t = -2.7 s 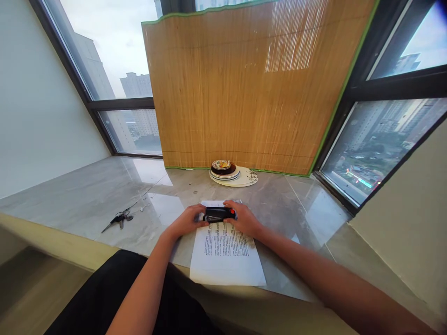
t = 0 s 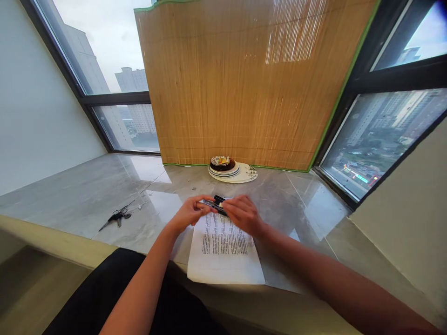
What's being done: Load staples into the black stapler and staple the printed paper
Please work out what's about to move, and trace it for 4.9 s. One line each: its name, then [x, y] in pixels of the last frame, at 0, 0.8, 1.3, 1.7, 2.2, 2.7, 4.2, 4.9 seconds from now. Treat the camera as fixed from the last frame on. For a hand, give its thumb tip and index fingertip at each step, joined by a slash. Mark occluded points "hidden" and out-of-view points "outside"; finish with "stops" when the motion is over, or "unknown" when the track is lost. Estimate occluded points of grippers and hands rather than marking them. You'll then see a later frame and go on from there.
black stapler: [219, 206] [225, 209] [222, 206] [222, 205] [223, 206] [224, 206] [227, 205] [272, 222]
small strip of staples: hidden [193, 194] [188, 194] [191, 195] [205, 200] hidden hidden hidden
left hand: [211, 205]/[211, 200] [196, 193]/[194, 192] [189, 195]/[189, 193] [190, 195]/[193, 194] [203, 201]/[207, 200] [208, 202]/[212, 201] [216, 210]/[216, 195] [219, 221]/[222, 210]
right hand: [227, 206]/[222, 204] [252, 189]/[254, 187] [221, 210]/[218, 197] [223, 209]/[218, 197] [223, 210]/[217, 197] [223, 210]/[218, 197] [226, 209]/[221, 197] [272, 227]/[260, 216]

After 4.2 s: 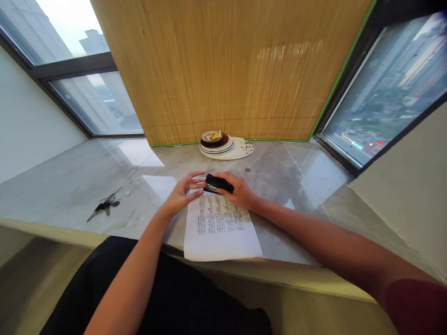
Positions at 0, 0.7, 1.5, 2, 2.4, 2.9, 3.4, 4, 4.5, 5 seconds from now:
black stapler: [219, 184] [265, 197] [250, 208] [247, 211] [246, 212] [241, 214] [250, 187] [223, 195] [179, 200] [179, 200]
printed paper: [221, 221] [221, 221] [221, 221] [221, 221] [221, 221] [221, 221] [221, 221] [221, 221] [251, 217] [194, 217]
left hand: [206, 191]/[205, 175] [212, 201]/[214, 190] [223, 224]/[237, 223] [222, 223]/[237, 226] [221, 224]/[236, 225] [220, 222]/[235, 226] [210, 200]/[219, 201] [175, 175]/[180, 176] [177, 176]/[182, 176] [172, 174]/[176, 174]
right hand: [217, 189]/[211, 176] [267, 203]/[255, 192] [250, 215]/[235, 203] [248, 217]/[232, 207] [248, 217]/[230, 209] [247, 218]/[230, 213] [254, 183]/[247, 167] [222, 195]/[218, 178] [237, 180]/[235, 171] [184, 178]/[186, 170]

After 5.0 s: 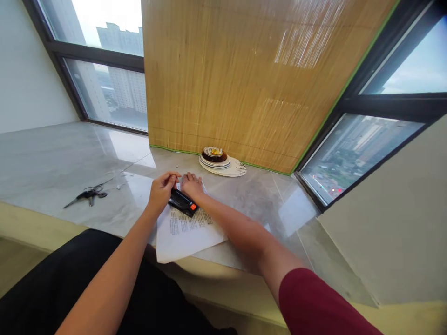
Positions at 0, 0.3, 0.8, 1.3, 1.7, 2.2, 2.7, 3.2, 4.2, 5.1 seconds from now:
black stapler: [183, 202] [183, 202] [183, 202] [214, 203] [214, 200] [212, 202] [210, 202] [218, 201] [237, 202] [237, 202]
printed paper: [186, 222] [181, 223] [217, 231] [244, 225] stops
left hand: [177, 177]/[181, 177] [169, 174]/[173, 174] [198, 208]/[202, 200] [199, 213]/[199, 200] [198, 209]/[198, 203] [197, 201]/[197, 193] [187, 187]/[197, 196] [179, 182]/[188, 184] [206, 195]/[220, 201] [202, 215]/[206, 201]
right hand: [182, 183]/[184, 176] [183, 184]/[185, 174] [222, 191]/[219, 187] [219, 208]/[214, 199] [227, 197]/[230, 206] [212, 207]/[211, 195] [213, 212]/[205, 213] [216, 205]/[217, 196] [209, 211]/[199, 211] [246, 188]/[241, 187]

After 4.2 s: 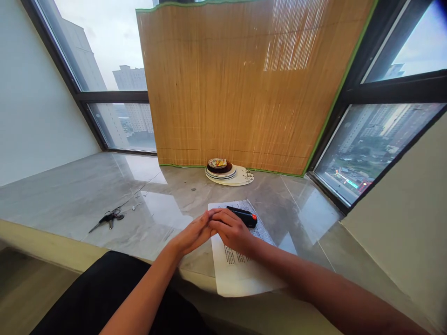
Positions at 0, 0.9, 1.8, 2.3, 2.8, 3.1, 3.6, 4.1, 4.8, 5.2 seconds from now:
black stapler: [242, 217] [242, 217] [242, 217] [242, 217] [230, 215] stops
small strip of staples: [193, 189] [193, 189] [195, 188] [199, 195] [205, 203] [202, 205] [204, 205] [209, 210] hidden hidden
left hand: [210, 211]/[225, 215] [211, 229]/[214, 214] [194, 190]/[196, 186] [193, 196]/[195, 196] [206, 207]/[207, 202] [201, 205]/[203, 204] [203, 203]/[204, 203] [208, 212]/[212, 211] [207, 212]/[212, 211] [204, 213]/[209, 215]
right hand: [216, 225]/[205, 227] [255, 196]/[250, 196] [258, 197]/[250, 193] [237, 207]/[232, 202] [226, 221]/[222, 210] stops

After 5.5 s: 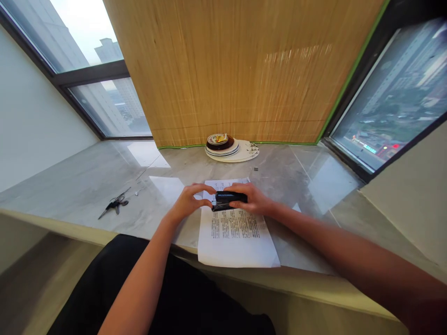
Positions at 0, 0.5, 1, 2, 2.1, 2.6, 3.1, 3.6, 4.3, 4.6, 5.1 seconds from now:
black stapler: [229, 199] [244, 178] [275, 204] [262, 212] [261, 213] [258, 214] [257, 217] [275, 203] [240, 192] [220, 195] [220, 195]
printed paper: [235, 223] [235, 223] [235, 223] [235, 223] [235, 223] [235, 223] [235, 223] [235, 223] [235, 223] [235, 223] [222, 217]
left hand: [214, 201]/[214, 194] [221, 204]/[222, 192] [223, 203]/[227, 193] [238, 240]/[255, 232] [238, 241]/[255, 232] [238, 241]/[255, 232] [238, 241]/[255, 233] [236, 244]/[253, 228] [192, 190]/[200, 197] [189, 188]/[197, 197] [178, 184]/[186, 193]
right hand: [230, 204]/[223, 194] [242, 182]/[239, 171] [277, 208]/[265, 200] [260, 221]/[256, 217] [259, 220]/[255, 217] [257, 222]/[250, 219] [258, 221]/[257, 223] [275, 202]/[278, 200] [232, 186]/[240, 188] [265, 176]/[264, 181] [221, 180]/[215, 174]

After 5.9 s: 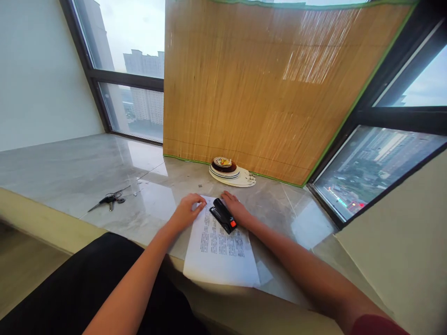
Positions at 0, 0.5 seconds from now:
left hand: [206, 205]/[207, 206] [215, 226]/[216, 211]
right hand: [223, 204]/[219, 197] [235, 226]/[235, 219]

